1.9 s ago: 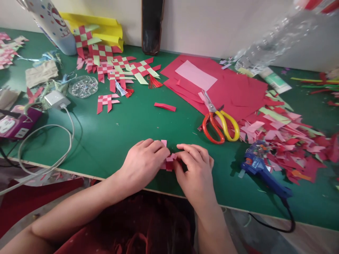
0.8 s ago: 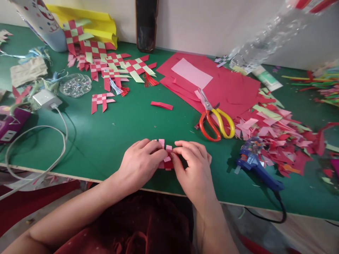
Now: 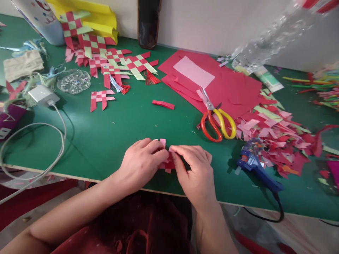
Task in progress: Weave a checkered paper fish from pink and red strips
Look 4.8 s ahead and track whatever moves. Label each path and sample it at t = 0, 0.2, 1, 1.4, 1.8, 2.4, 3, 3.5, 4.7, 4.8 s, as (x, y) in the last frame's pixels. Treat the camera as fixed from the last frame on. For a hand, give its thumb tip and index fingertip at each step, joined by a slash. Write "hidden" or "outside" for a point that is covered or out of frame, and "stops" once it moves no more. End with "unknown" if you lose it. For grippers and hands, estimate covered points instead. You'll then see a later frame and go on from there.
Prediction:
left hand: (164, 154)/(163, 157) (164, 154)/(163, 158) (168, 154)/(163, 158) (170, 160)/(172, 148) (166, 160)/(167, 159) (169, 155)/(167, 155) (165, 157)/(166, 155) (163, 153)/(165, 157) (165, 162)/(169, 144) (164, 162)/(168, 147)
right hand: (176, 153)/(171, 148) (177, 155)/(174, 156) (182, 163)/(182, 162) (180, 164)/(178, 162) (180, 163)/(178, 161) (180, 159)/(180, 147) (176, 168)/(174, 167) (176, 171)/(174, 169) (175, 149)/(170, 150) (179, 147)/(173, 147)

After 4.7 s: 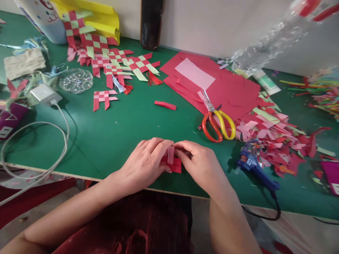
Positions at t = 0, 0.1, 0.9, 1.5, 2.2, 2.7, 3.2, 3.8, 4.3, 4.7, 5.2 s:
left hand: (167, 162)/(172, 144) (166, 161)/(171, 147) (150, 164)/(158, 161) (157, 185)/(164, 167) (170, 204)/(179, 167) (169, 205)/(179, 169) (167, 201)/(177, 164) (159, 157)/(167, 154) (160, 169)/(175, 154) (148, 168)/(154, 163) (155, 172)/(160, 162)
right hand: (178, 149)/(173, 150) (181, 147)/(176, 147) (173, 179)/(170, 173) (172, 170)/(171, 160) (172, 149)/(172, 151) (172, 148)/(173, 152) (185, 148)/(182, 143) (180, 168)/(177, 166) (181, 167)/(177, 167) (181, 167)/(177, 161) (182, 168)/(178, 163)

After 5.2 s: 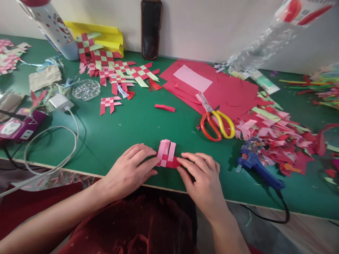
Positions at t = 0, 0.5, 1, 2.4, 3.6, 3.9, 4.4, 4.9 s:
left hand: (155, 168)/(160, 160) (163, 164)/(168, 161) (168, 157)/(173, 149) (164, 194)/(177, 165) (157, 163)/(165, 157) (161, 164)/(164, 157) (158, 163)/(163, 155) (160, 166)/(164, 152)
right hand: (182, 165)/(178, 161) (183, 168)/(178, 165) (182, 161)/(182, 160) (185, 161)/(180, 156) (178, 164)/(179, 154) (178, 163)/(176, 157) (170, 169)/(167, 159) (168, 168)/(167, 158)

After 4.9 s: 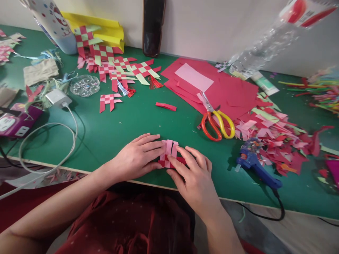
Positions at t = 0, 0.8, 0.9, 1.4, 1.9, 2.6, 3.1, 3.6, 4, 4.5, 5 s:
right hand: (170, 167)/(168, 158) (184, 165)/(183, 164) (185, 165)/(184, 166) (185, 163)/(185, 163) (190, 174)/(190, 167) (181, 169)/(183, 170) (185, 168)/(190, 163) (179, 167)/(182, 167) (179, 166)/(184, 162) (182, 166)/(187, 158) (185, 166)/(190, 153)

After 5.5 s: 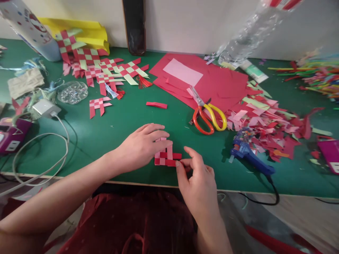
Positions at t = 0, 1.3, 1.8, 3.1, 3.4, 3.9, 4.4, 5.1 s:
pink and red woven paper strips: (166, 155) (167, 152) (168, 150) (163, 145) (163, 146) (162, 145) (163, 145) (168, 163)
left hand: (158, 144)/(171, 143) (167, 147)/(173, 139) (161, 153)/(168, 148) (165, 187)/(166, 158) (164, 185)/(165, 158) (164, 184)/(164, 157) (164, 185)/(165, 157) (160, 205)/(168, 179)
right hand: (180, 162)/(183, 149) (177, 159)/(174, 151) (176, 159)/(175, 149) (174, 155)/(171, 149) (175, 155)/(172, 148) (171, 149)/(160, 146) (175, 144)/(164, 138) (163, 194)/(167, 172)

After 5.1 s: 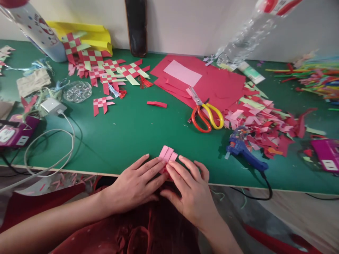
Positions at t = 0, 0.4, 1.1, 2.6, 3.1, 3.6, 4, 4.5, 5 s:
pink and red woven paper strips: (167, 159) (168, 166) (171, 156) (159, 138) (155, 137) (153, 139) (151, 140) (151, 141) (149, 145)
left hand: (159, 197)/(167, 173) (157, 184)/(166, 176) (170, 157)/(170, 160) (159, 138)/(158, 140) (154, 135)/(155, 139) (152, 135)/(151, 141) (150, 136)/(150, 141) (150, 137)/(150, 142) (149, 143)/(152, 146)
right hand: (162, 186)/(166, 167) (176, 182)/(166, 177) (198, 162)/(202, 147) (160, 138)/(163, 144) (155, 136)/(158, 142) (160, 138)/(163, 132) (158, 142)/(158, 141) (157, 145)/(159, 146) (162, 140)/(159, 139)

